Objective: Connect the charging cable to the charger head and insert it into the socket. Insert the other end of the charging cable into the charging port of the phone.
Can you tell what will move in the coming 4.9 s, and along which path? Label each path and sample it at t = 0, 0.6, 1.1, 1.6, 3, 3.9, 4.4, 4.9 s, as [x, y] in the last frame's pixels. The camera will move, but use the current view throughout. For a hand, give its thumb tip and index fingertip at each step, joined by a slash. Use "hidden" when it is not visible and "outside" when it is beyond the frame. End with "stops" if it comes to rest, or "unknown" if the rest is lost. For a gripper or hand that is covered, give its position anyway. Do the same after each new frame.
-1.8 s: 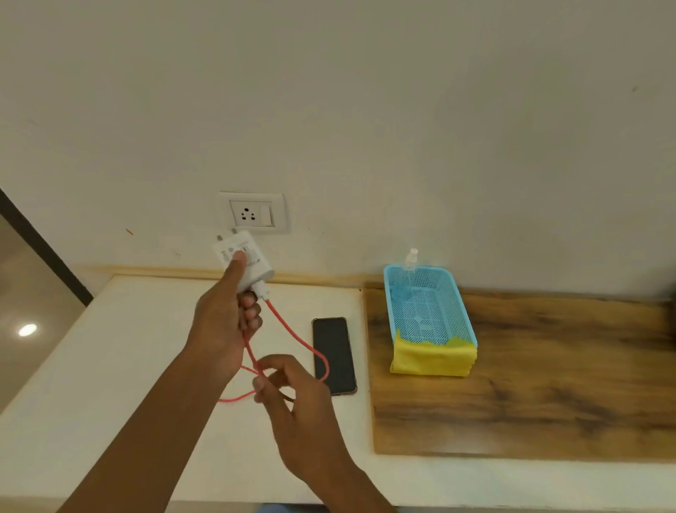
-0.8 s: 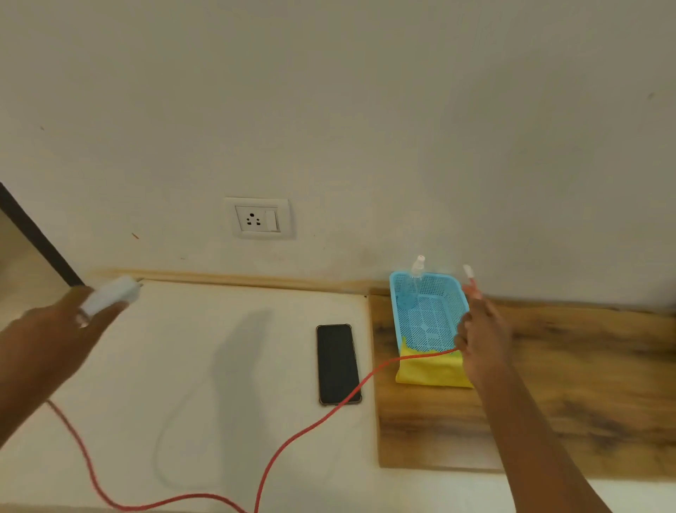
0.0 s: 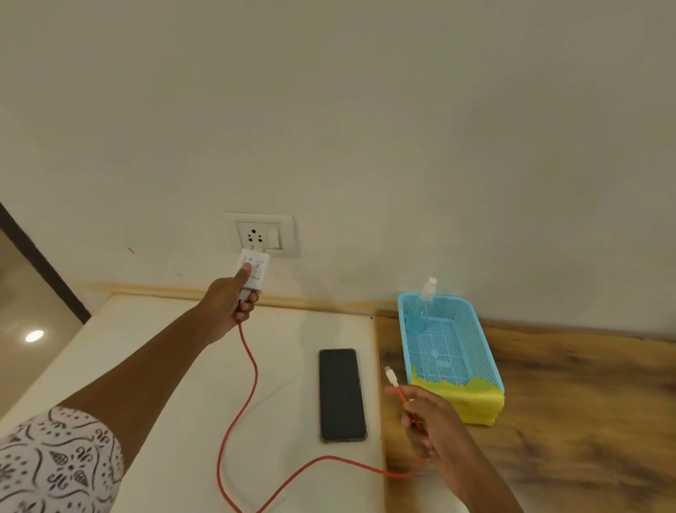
white charger head: [252, 269] [255, 249] [255, 247] [250, 251] stops
red charging cable: [224, 492] [262, 460] [262, 449] [264, 447] [232, 503] [237, 455] [241, 416] [215, 492]
left hand: [251, 266]/[260, 283] [249, 242]/[258, 261] [248, 239]/[254, 258] [297, 339]/[295, 336] outside/[228, 511] [178, 457]/[202, 464] [171, 409]/[178, 383] [172, 507]/[207, 472]
right hand: [406, 404]/[385, 398] [409, 398]/[389, 388] [407, 399]/[387, 386] [338, 440]/[312, 465] [401, 439]/[396, 448] [425, 425]/[417, 430] [432, 420]/[424, 421] [459, 415]/[449, 417]

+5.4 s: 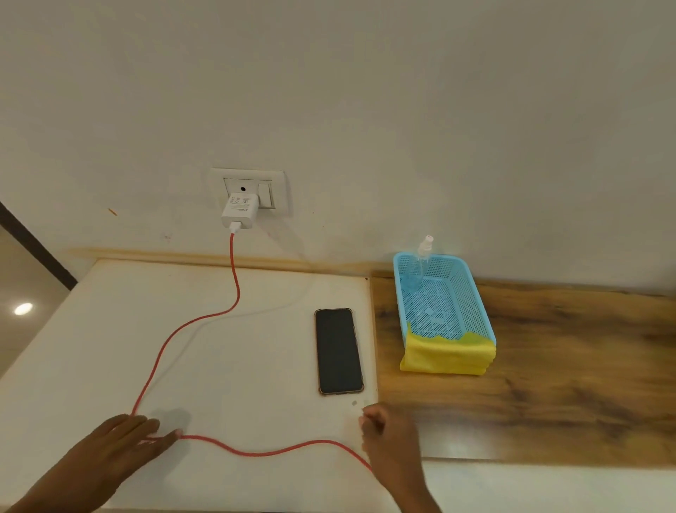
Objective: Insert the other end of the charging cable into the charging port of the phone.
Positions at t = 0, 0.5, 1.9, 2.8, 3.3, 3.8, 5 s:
red charging cable: [190, 437] [208, 420] [157, 441] [179, 439] [176, 434] [178, 430] [180, 428]
left hand: [149, 445]/[171, 426] [203, 418]/[202, 419] [231, 439]/[213, 451] [265, 432]/[258, 432] [330, 424]/[337, 397] [329, 407]/[334, 396] [330, 375]/[322, 340]
right hand: [360, 416]/[355, 416] [351, 413]/[348, 406] [385, 410]/[381, 401] [343, 483]/[340, 451] [323, 443]/[318, 424] [389, 454]/[379, 452] [344, 402]/[347, 405]

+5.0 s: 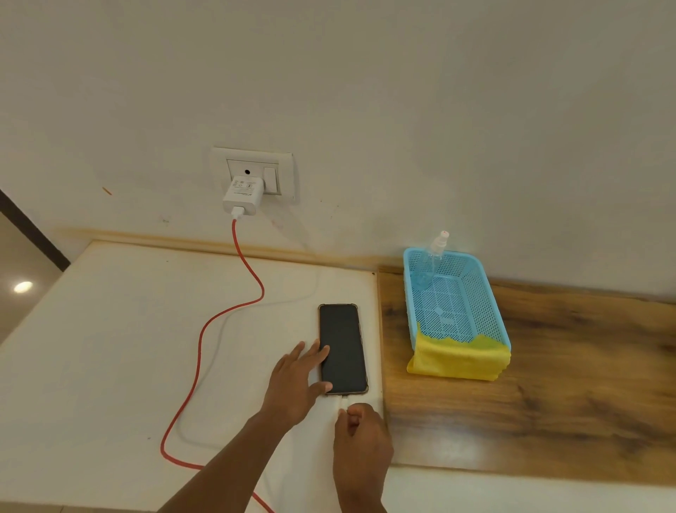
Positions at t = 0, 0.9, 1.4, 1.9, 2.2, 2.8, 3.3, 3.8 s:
red charging cable: [172, 425] [190, 394] [229, 339] [261, 296] [261, 296] [198, 358] stops
left hand: [333, 373]/[325, 336] [336, 357]/[324, 313] [308, 243]/[270, 197] [315, 239]/[278, 191] [316, 239]/[275, 196] [314, 421]/[286, 371] [319, 433]/[299, 384] [324, 435]/[303, 381]

